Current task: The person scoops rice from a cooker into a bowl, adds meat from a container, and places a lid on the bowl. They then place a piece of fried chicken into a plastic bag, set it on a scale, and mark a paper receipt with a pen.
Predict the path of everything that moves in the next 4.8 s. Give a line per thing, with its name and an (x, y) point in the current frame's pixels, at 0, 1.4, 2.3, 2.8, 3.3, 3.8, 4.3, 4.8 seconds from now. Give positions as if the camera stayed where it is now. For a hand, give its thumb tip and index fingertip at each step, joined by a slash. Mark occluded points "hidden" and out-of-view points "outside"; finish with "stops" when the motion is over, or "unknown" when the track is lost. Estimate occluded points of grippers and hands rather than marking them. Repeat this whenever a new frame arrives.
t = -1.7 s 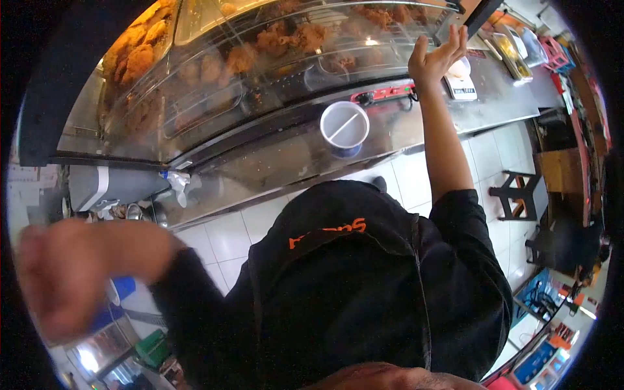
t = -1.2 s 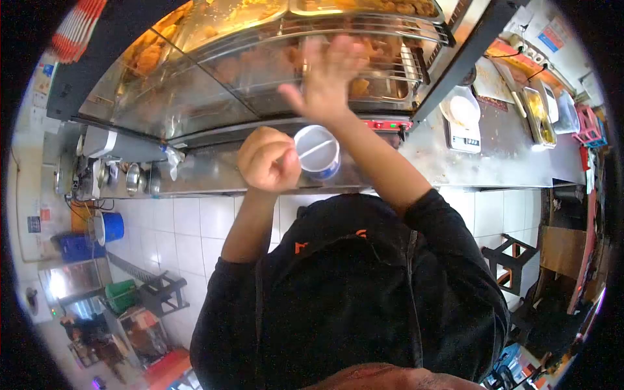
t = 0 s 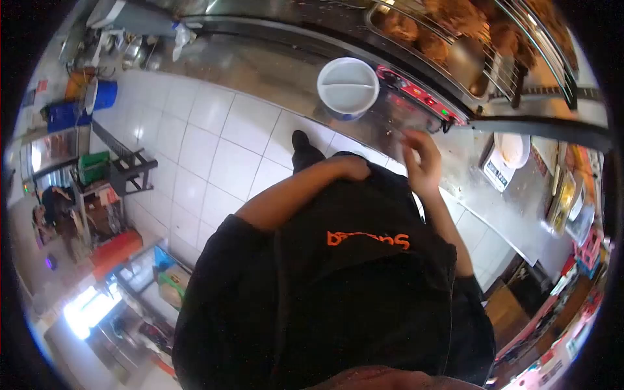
spare clear plastic glove: hidden (382, 173) (353, 158) (349, 164) (350, 182) hidden hidden hidden
left hand: (367, 179)/(363, 178) (274, 119)/(274, 122) (307, 139)/(315, 141) (280, 142)/(279, 137) (317, 188)/(313, 159) (304, 152)/(303, 112) (335, 181)/(358, 162) (431, 147)/(430, 107)
right hand: (406, 147)/(405, 132) (386, 142)/(379, 136) (348, 162)/(340, 163) (351, 171)/(347, 176) (346, 187)/(333, 183) (335, 172)/(329, 167) (401, 170)/(392, 153) (454, 134)/(456, 132)

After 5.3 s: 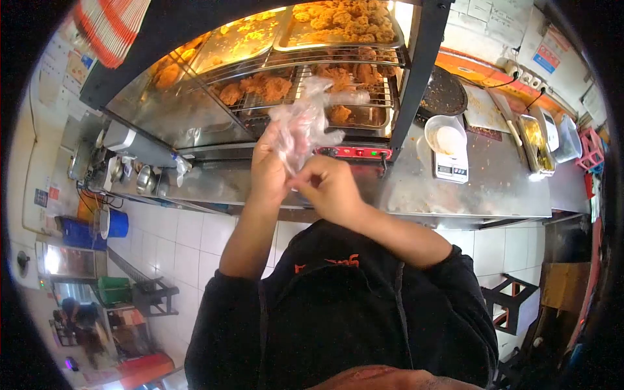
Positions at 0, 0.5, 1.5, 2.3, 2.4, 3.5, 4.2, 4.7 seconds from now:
fried chicken piece: (276, 88) (276, 88) (276, 88) (276, 88) (276, 88) hidden hidden (308, 78)
left hand: (291, 138)/(294, 115) (232, 155)/(272, 135) (258, 71)/(253, 73) (224, 69)/(231, 70) (222, 71)/(229, 72) (259, 74)/(237, 75) (268, 75)/(254, 72) (287, 60)/(278, 53)
right hand: (296, 182)/(300, 180) (295, 205)/(296, 203) (342, 194)/(340, 186) (345, 181)/(343, 176) (343, 182)/(341, 178) (344, 184)/(343, 182) (361, 183)/(360, 182) (359, 180)/(358, 178)

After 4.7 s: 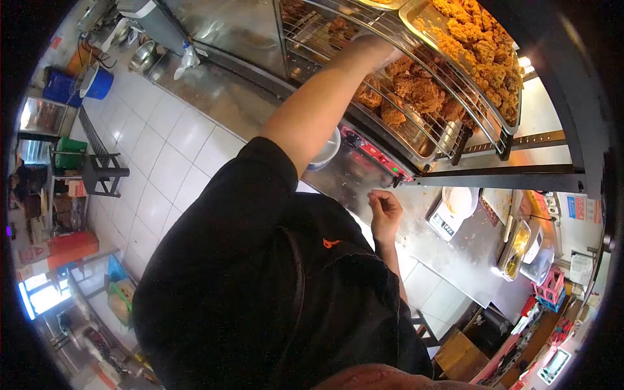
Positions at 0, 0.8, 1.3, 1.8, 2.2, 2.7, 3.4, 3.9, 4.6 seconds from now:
square steel food container: hidden hidden hidden (341, 48) (335, 143) (379, 205) (406, 213) (406, 213) (377, 211)
square steel lid: hidden hidden hidden (340, 36) (316, 139) (367, 205) (387, 207) (235, 113) (261, 116)
black measuring scoop: hidden hidden hidden (328, 24) (322, 105) (394, 196) (433, 246) (386, 206) (365, 216)
left hand: (391, 30)/(385, 15) outside (320, 7)/(325, 11) (320, 49)/(321, 55) (266, 141)/(277, 139) (343, 196)/(341, 199) (375, 208)/(375, 209) (242, 120)/(242, 111) (350, 215)/(347, 218)
right hand: (372, 196)/(373, 193) (377, 195)/(377, 193) (372, 194)/(372, 193) (366, 194)/(365, 191) (392, 204)/(392, 203) (380, 212)/(385, 222) (423, 262)/(418, 258) (391, 226)/(389, 224) (382, 226)/(378, 218)

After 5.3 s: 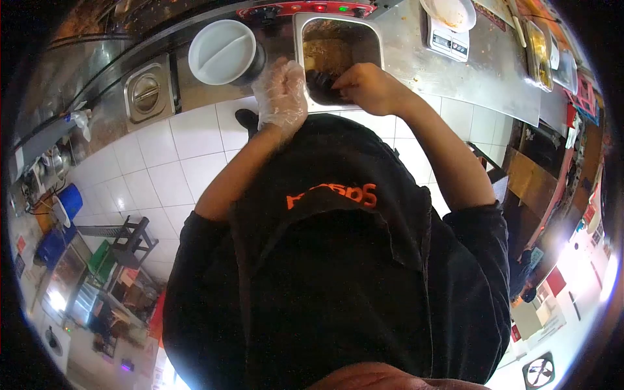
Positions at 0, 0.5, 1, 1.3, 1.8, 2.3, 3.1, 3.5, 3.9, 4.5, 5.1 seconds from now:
square steel food container: (339, 60) (331, 51) (338, 52) (339, 56) (339, 50) (340, 48) (334, 49) (338, 52) (343, 56) (350, 58) (350, 58)
black measuring scoop: (324, 86) (329, 71) (331, 60) (325, 73) (327, 61) (340, 52) (332, 65) (325, 71) (357, 61) (380, 60) (327, 38)
blue paper bowl with white divided insert: (224, 53) (224, 53) (224, 53) (224, 53) (224, 53) (224, 53) (224, 53) (224, 53) (224, 53) (224, 53) (237, 66)
left hand: (297, 71)/(294, 71) (287, 62)/(289, 74) (300, 67)/(296, 66) (298, 66)/(295, 62) (289, 56)/(287, 54) (294, 54)/(288, 50) (290, 57)/(286, 58) (299, 61)/(297, 63) (304, 64)/(299, 66) (239, 83)/(230, 80) (209, 73)/(204, 66)
right hand: (348, 92)/(338, 86) (368, 74)/(356, 68) (362, 69)/(356, 60) (348, 85)/(338, 80) (361, 70)/(350, 64) (372, 65)/(364, 59) (369, 67)/(359, 60) (351, 91)/(342, 81) (393, 75)/(384, 65) (408, 80)/(396, 72) (360, 50)/(346, 47)

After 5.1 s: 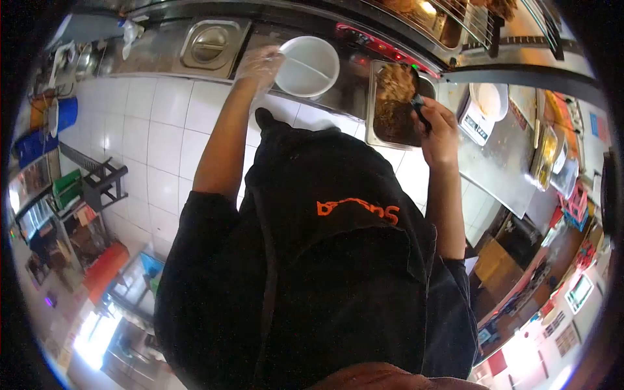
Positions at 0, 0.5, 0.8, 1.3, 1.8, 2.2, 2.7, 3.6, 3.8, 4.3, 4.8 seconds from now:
square steel lid: (211, 45) (211, 45) (211, 45) (220, 48) (189, 68) (179, 82) (336, 65) (421, 112) (418, 110) (423, 109) (418, 102)
black measuring scoop: (402, 86) (312, 54) (327, 48) (315, 51) (330, 50) (332, 44) (469, 122) (440, 119) (443, 116) (421, 114) (415, 104)
blue paper bowl with white divided insert: (306, 67) (309, 67) (320, 65) stops
left hand: (282, 60)/(278, 51) (272, 61)/(271, 55) (216, 45)/(211, 49) (205, 49)/(209, 44) (186, 68)/(186, 59) (177, 81)/(174, 76) (326, 75)/(334, 64) (404, 123)/(408, 105) (402, 115)/(409, 105) (370, 112)/(358, 100) (356, 95)/(352, 88)
right hand: (422, 107)/(412, 99) (338, 63)/(338, 57) (346, 59)/(348, 53) (340, 56)/(342, 50) (350, 64)/(348, 58) (367, 66)/(355, 55) (473, 149)/(472, 138) (452, 145)/(453, 134) (454, 141)/(455, 130) (455, 133)/(457, 118) (462, 127)/(446, 104)

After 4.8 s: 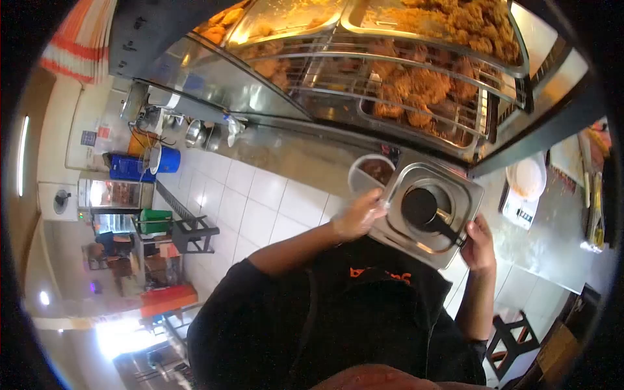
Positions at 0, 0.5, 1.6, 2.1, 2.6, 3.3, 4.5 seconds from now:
square steel food container: (425, 213) (315, 110) (294, 92) (288, 79) (288, 105) (283, 88) (290, 76)
square steel lid: (426, 209) (308, 104) (292, 83) (283, 72) (283, 98) (279, 82) (291, 68)
black measuring scoop: (424, 211) (304, 94) (299, 75) (281, 69) (308, 80) (284, 70) hidden
left hand: (384, 208)/(384, 201) (252, 93)/(270, 85) (294, 120)/(259, 79) (291, 112)/(292, 104) (268, 106)/(279, 107) (272, 95)/(274, 91) (292, 147)/(294, 133)
right hand: (467, 222)/(460, 203) (375, 108)/(371, 89) (367, 85)/(356, 81) (303, 95)/(314, 75) (330, 107)/(337, 87) (349, 93)/(366, 76) (337, 56)/(336, 55)

